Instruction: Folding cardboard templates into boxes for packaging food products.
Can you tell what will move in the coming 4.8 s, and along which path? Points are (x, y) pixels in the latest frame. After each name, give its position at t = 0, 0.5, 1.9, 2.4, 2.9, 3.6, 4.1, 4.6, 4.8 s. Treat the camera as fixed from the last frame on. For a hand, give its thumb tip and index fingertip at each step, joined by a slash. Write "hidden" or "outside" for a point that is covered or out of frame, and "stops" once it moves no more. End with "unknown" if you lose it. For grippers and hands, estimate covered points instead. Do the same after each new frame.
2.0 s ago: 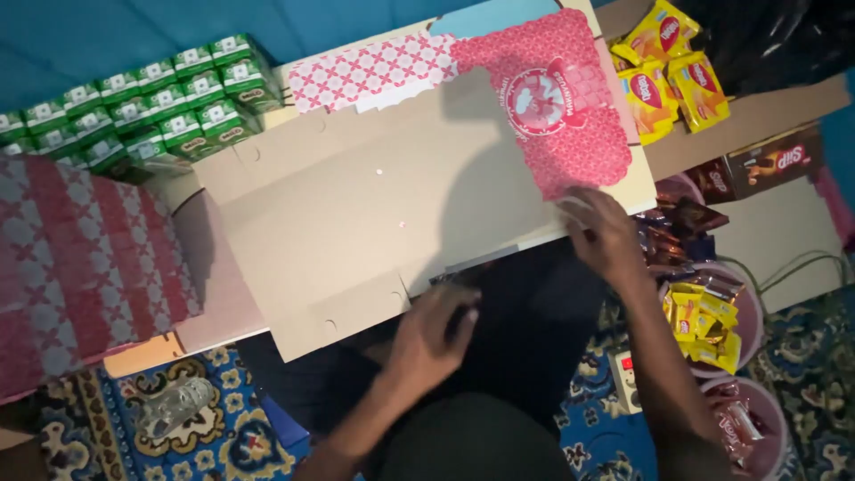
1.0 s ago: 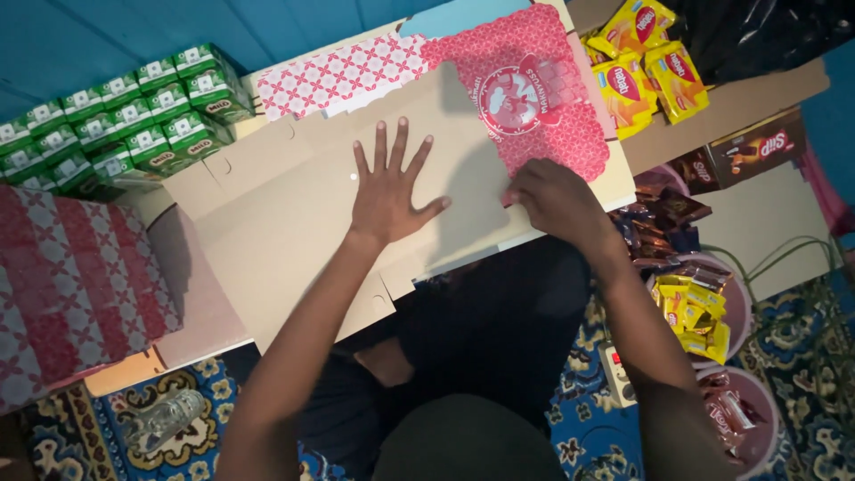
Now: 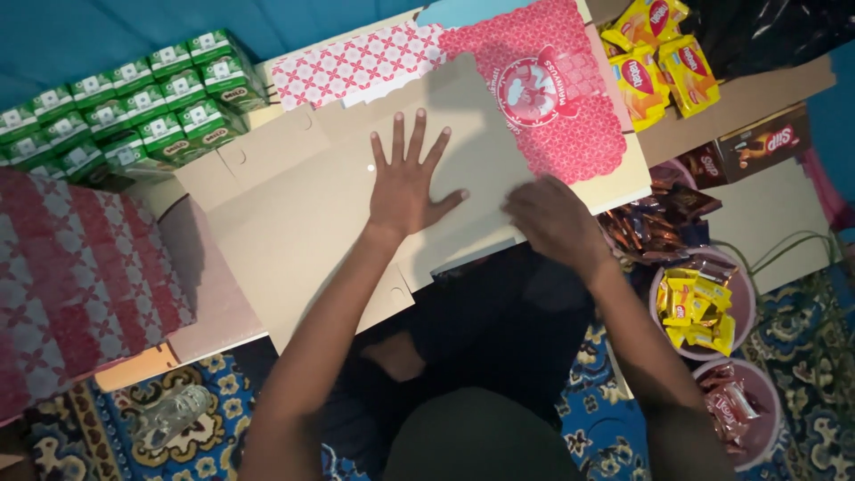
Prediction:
right hand: (510, 222)/(507, 205) (513, 209)/(503, 197) (493, 222)/(496, 208) (481, 215)/(488, 212) (452, 236)/(452, 226) (433, 242)/(438, 232) (475, 230)/(476, 220) (478, 217)/(482, 200) (488, 219)/(493, 206)

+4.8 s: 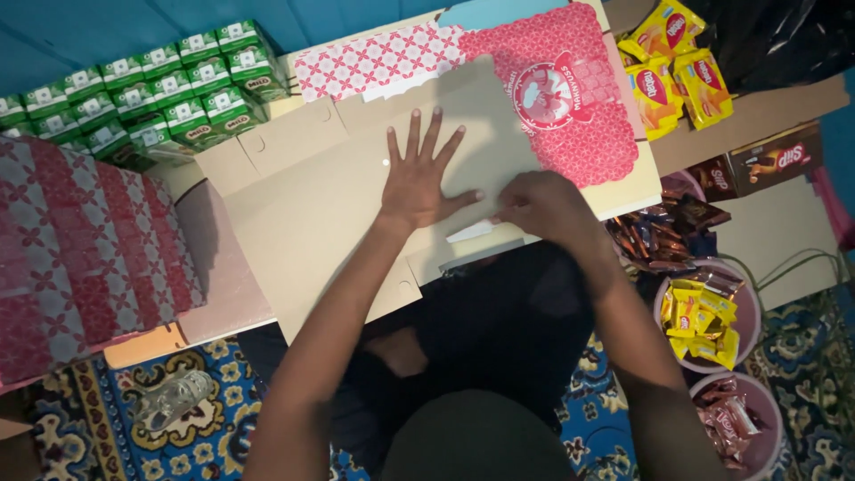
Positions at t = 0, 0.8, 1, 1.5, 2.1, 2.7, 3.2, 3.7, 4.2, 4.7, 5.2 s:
right hand: (499, 218)/(505, 205) (519, 204)/(527, 197) (520, 199)/(530, 193) (511, 222)/(515, 203) (501, 213)/(503, 198) (494, 218)/(493, 213) (479, 225)/(481, 224) (473, 235)/(477, 227) (459, 231)/(463, 225) (452, 233)/(463, 228) (490, 222)/(495, 217)

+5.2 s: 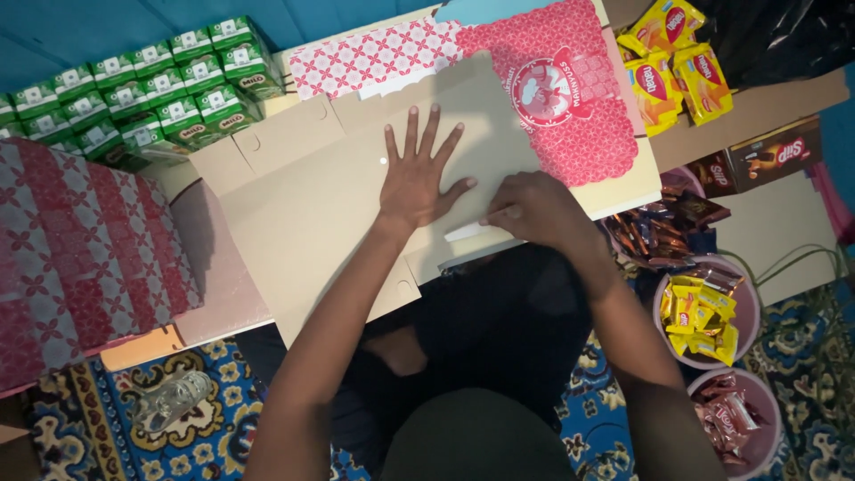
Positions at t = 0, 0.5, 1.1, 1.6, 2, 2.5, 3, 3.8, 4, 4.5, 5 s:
left hand: (474, 180)/(461, 129) (475, 181)/(460, 128) (475, 181)/(460, 128) (474, 180)/(460, 128) (475, 180)/(460, 129) (474, 179)/(461, 128) (444, 219)/(443, 182) (426, 290)/(410, 258) (422, 290)/(412, 265) (401, 260)/(401, 253) (404, 246)/(395, 199)
right hand: (489, 220)/(493, 215) (490, 216)/(499, 211) (505, 202)/(511, 198) (505, 205)/(509, 198) (498, 217)/(504, 204) (492, 211)/(495, 207) (464, 256)/(449, 227) (459, 256)/(438, 242) (462, 255)/(441, 245) (452, 261)/(442, 245) (425, 250)/(423, 237)

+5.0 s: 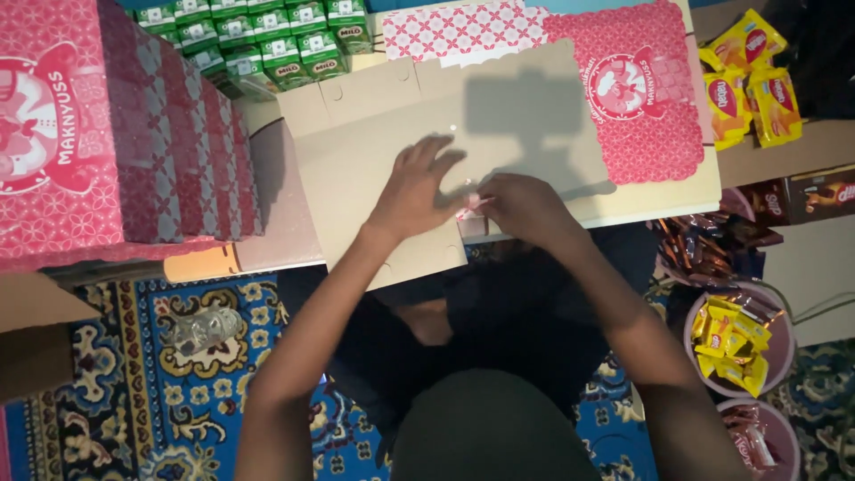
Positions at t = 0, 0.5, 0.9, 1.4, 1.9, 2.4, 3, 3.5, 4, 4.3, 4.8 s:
left hand: (467, 200)/(464, 155) (483, 152)/(468, 104) (483, 153)/(468, 104) (481, 152)/(465, 103) (482, 150)/(469, 107) (482, 149)/(469, 107) (481, 149)/(468, 107) (480, 152)/(464, 103) (480, 152)/(464, 104) (462, 142)/(452, 101) (261, 341)/(269, 337)

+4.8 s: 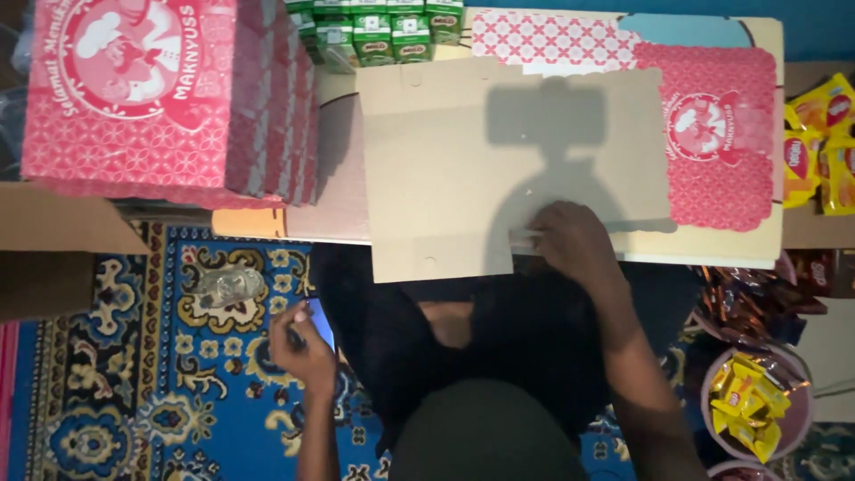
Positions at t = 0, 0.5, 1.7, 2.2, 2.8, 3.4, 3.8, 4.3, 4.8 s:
blue smartphone: (321, 326) (322, 317) (479, 411) (521, 425) (520, 416) (524, 420) (522, 426) (511, 423) (457, 408)
left hand: (300, 309)/(307, 307) (334, 338)/(301, 322) (427, 462)/(506, 411) (462, 438)/(512, 400) (464, 429)/(519, 394) (468, 431)/(526, 383) (468, 431)/(523, 389) (461, 428)/(515, 382) (422, 435)/(476, 364)
right hand: (540, 244)/(536, 227) (541, 222)/(546, 215) (548, 285)/(541, 220) (543, 472)/(506, 416) (537, 438)/(535, 411) (544, 444)/(527, 419) (548, 454)/(526, 429) (538, 444)/(511, 423) (522, 414)/(480, 393)

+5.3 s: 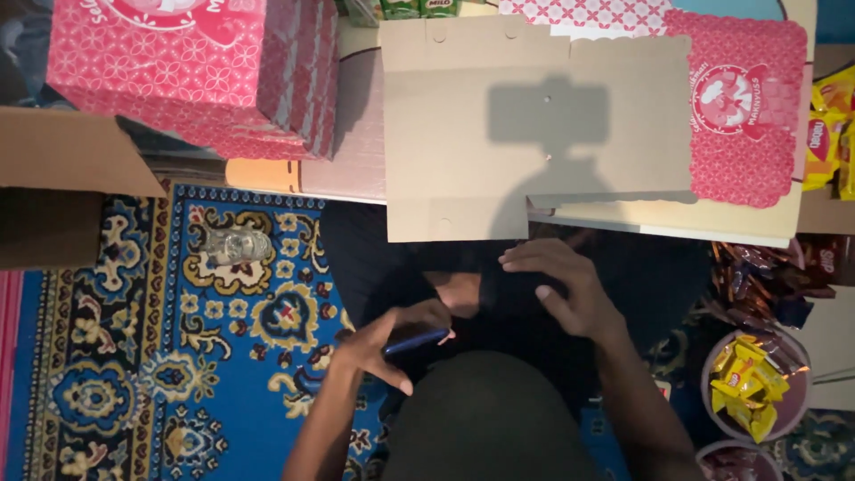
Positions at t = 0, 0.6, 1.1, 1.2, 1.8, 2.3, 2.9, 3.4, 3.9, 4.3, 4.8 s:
blue smartphone: (415, 339) (390, 323) (319, 305) (319, 303) (325, 303) stops
left hand: (410, 394)/(445, 334) (408, 362)/(399, 301) (340, 307)/(303, 307) (341, 307)/(298, 305) (342, 304)/(301, 299) (370, 263)/(338, 245) (483, 242)/(489, 201) (471, 215)/(486, 204) (470, 205)/(480, 203) (474, 197)/(482, 194) (477, 188)/(482, 178)
right hand: (543, 289)/(508, 269) (527, 272)/(504, 260) (540, 256)/(525, 237) (549, 249)/(534, 232) (552, 233)/(534, 198) (513, 236)/(522, 186) (521, 237)/(523, 188) (520, 228)/(525, 188) (524, 220)/(525, 187) (529, 218)/(526, 184) (530, 215)/(536, 168)

